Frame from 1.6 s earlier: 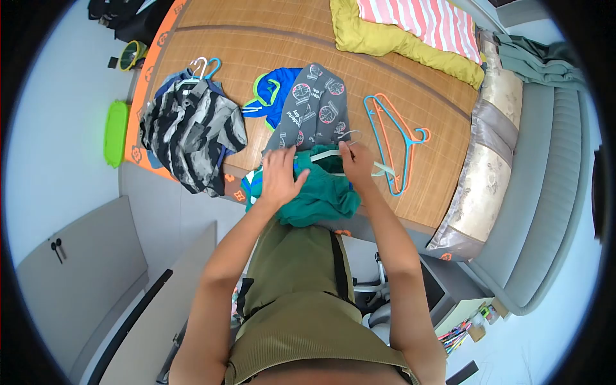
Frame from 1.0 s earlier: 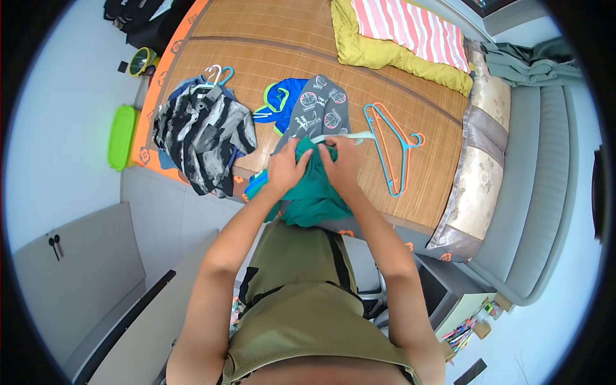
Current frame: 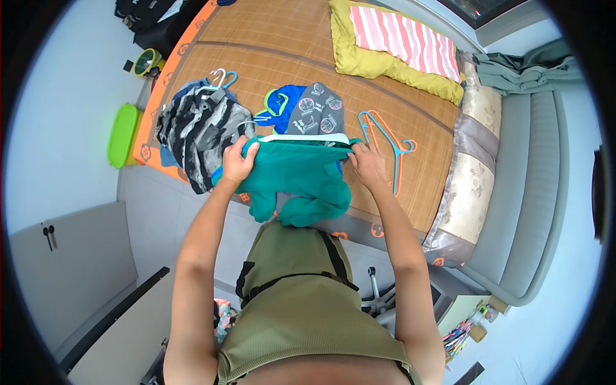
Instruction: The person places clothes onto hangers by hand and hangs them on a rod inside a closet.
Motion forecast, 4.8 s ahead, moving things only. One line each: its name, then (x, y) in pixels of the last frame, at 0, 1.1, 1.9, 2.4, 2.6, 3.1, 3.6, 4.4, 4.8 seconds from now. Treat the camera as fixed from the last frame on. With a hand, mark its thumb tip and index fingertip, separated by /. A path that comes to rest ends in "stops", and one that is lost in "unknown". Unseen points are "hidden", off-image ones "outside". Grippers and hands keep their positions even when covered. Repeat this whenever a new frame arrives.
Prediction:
green pants with blue side stripe: (300, 177) (303, 180) (219, 153) (202, 123) (207, 124) (211, 119) (192, 131) (205, 278) (226, 352)
pale green clip hanger: (302, 139) (307, 145) (214, 109) (203, 87) (208, 89) (200, 92) (170, 110) hidden hidden
bunch of camouflage and blue clothes on hangers: (203, 133) (203, 133) (203, 133) (203, 133) (203, 133) (205, 126) (197, 120) (151, 184) (174, 277)
left hand: (258, 144)/(250, 147) (296, 153)/(288, 144) (192, 128)/(186, 125) (178, 103)/(182, 94) (183, 105)/(185, 96) (213, 78)/(207, 74) (185, 91)/(188, 96) (134, 261)/(134, 251) (170, 360)/(168, 354)
right hand: (350, 155)/(354, 151) (306, 154)/(307, 141) (225, 108)/(230, 108) (211, 88)/(215, 87) (224, 84)/(232, 79) (224, 76)/(226, 74) (186, 92)/(192, 84) (173, 262)/(146, 235) (204, 353)/(182, 341)

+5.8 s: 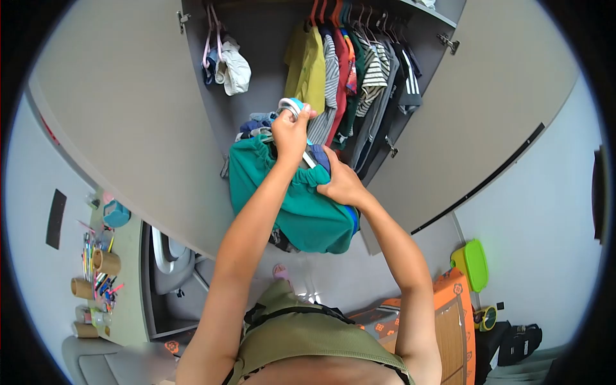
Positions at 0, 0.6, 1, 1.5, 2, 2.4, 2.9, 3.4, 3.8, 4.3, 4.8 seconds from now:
green pants with blue side stripe: (300, 204) (291, 124) (291, 91) (286, 75) (287, 77) (290, 74) (289, 78) (286, 77) (283, 80) (286, 82) (295, 87)
pale green clip hanger: (305, 157) (296, 60) (293, 21) (292, 9) (291, 9) (289, 8) (283, 15) (282, 14) (281, 16) (281, 17) (290, 18)
bunch of camouflage and blue clothes on hangers: (279, 140) (318, 137) (315, 109) (306, 99) (307, 103) (306, 100) (308, 102) (306, 98) (303, 96) (306, 98) (314, 104)
left hand: (308, 106)/(310, 111) (305, 51)/(289, 36) (295, 35)/(283, 33) (292, 24)/(286, 22) (291, 25)/(286, 23) (295, 20)/(288, 20) (294, 22)/(289, 22) (295, 25)/(290, 20) (294, 27)/(288, 27) (291, 32)/(278, 32) (300, 33)/(288, 33)
right hand: (321, 188)/(327, 146) (303, 85)/(316, 67) (294, 37)/(314, 32) (294, 28)/(314, 18) (293, 27)/(315, 15) (292, 26)/(314, 13) (287, 29)/(299, 17) (296, 25)/(306, 16) (296, 27)/(305, 21) (299, 33)/(305, 24) (309, 33)/(312, 25)

